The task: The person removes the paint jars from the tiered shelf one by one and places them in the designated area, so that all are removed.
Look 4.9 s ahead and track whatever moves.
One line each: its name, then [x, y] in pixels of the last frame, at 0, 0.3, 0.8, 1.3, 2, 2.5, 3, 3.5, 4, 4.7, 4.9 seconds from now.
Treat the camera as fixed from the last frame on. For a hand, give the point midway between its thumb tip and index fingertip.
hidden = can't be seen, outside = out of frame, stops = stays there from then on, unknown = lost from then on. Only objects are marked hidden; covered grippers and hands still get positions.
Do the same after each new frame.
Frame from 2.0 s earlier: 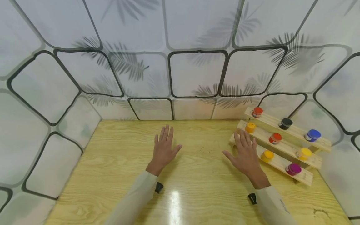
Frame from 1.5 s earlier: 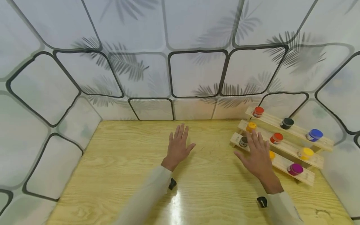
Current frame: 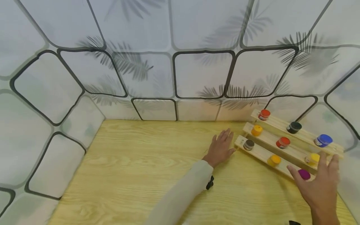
wooden three-tier shelf: [287, 150] [287, 150] [287, 150] [287, 150] [288, 149] [286, 149] [282, 150] [274, 150] [266, 148] [249, 145] [244, 143]
red-lidded paint jar: [264, 115] [264, 115] [264, 115] [264, 115] [264, 115] [263, 115] [259, 116] [250, 117] [241, 117] [223, 117] [218, 117]
dark green-lidded paint jar: [294, 128] [294, 128] [294, 128] [294, 128] [294, 128] [293, 127] [289, 128] [279, 127] [269, 126] [251, 123] [246, 122]
left hand: [234, 141] [239, 142] [242, 145] [242, 148] [241, 146] [239, 147] [236, 148] [231, 150] [224, 150] [211, 153] [208, 153]
right hand: [306, 161] [321, 173] [318, 180] [313, 181] [313, 183] [312, 183] [309, 183] [301, 179] [293, 176] [276, 170] [273, 167]

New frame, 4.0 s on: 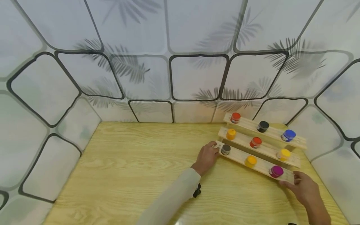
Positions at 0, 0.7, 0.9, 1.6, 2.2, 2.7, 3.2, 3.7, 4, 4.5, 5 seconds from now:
wooden three-tier shelf: [259, 148] [243, 145] [239, 144] [222, 139] [208, 136] [200, 134] [196, 134] stops
red-lidded paint jar: [235, 118] [218, 119] [214, 118] [197, 116] [183, 115] [175, 115] [171, 115] stops
dark green-lidded paint jar: [263, 127] [245, 124] [240, 124] [222, 119] [208, 116] [200, 115] [195, 115] stops
left hand: [220, 151] [207, 154] [204, 154] [190, 153] [179, 152] [172, 151] [168, 152] [167, 152] [167, 152] [165, 147] [163, 129]
right hand: [286, 176] [270, 170] [266, 167] [250, 159] [237, 154] [230, 151] [225, 150] stops

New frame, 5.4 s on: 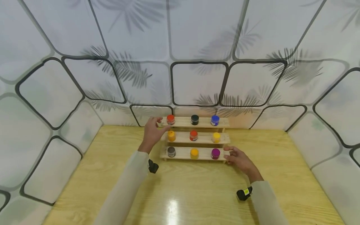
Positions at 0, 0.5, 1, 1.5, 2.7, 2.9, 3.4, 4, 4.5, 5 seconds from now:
red-lidded paint jar: [171, 119] [171, 119] [171, 119] [170, 119] [159, 120] [155, 121] [149, 127] [146, 138] [146, 143] [147, 146]
left hand: [167, 122] [172, 120] [171, 119] [171, 119] [161, 120] [158, 122] [151, 128] [148, 138] [147, 143] [148, 146]

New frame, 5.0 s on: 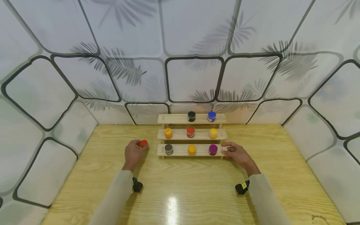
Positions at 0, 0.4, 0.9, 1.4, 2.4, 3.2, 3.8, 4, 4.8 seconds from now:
left hand: [145, 145] [145, 145] [144, 143] [148, 133] [161, 122] [174, 115] [182, 115] [186, 115] [192, 118]

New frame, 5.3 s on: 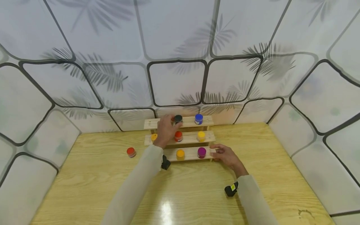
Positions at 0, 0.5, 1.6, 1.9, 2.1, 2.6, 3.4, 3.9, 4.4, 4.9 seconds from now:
dark green-lidded paint jar: [178, 119] [176, 120] [171, 116] [167, 118] [164, 120] [154, 123] [142, 129] [136, 134] [127, 141] [123, 146]
left hand: [179, 122] [177, 121] [173, 118] [169, 120] [165, 122] [155, 124] [144, 130] [137, 135] [130, 142] [125, 146]

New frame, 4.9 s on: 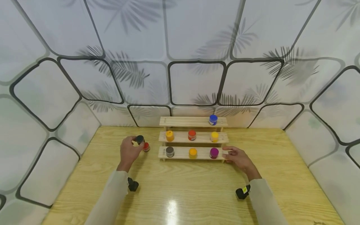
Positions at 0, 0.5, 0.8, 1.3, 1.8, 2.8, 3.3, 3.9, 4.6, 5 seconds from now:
left hand: [141, 141] [137, 143] [136, 144] [137, 146] [137, 147] [138, 148] [137, 146] [141, 141] [151, 135] [158, 128]

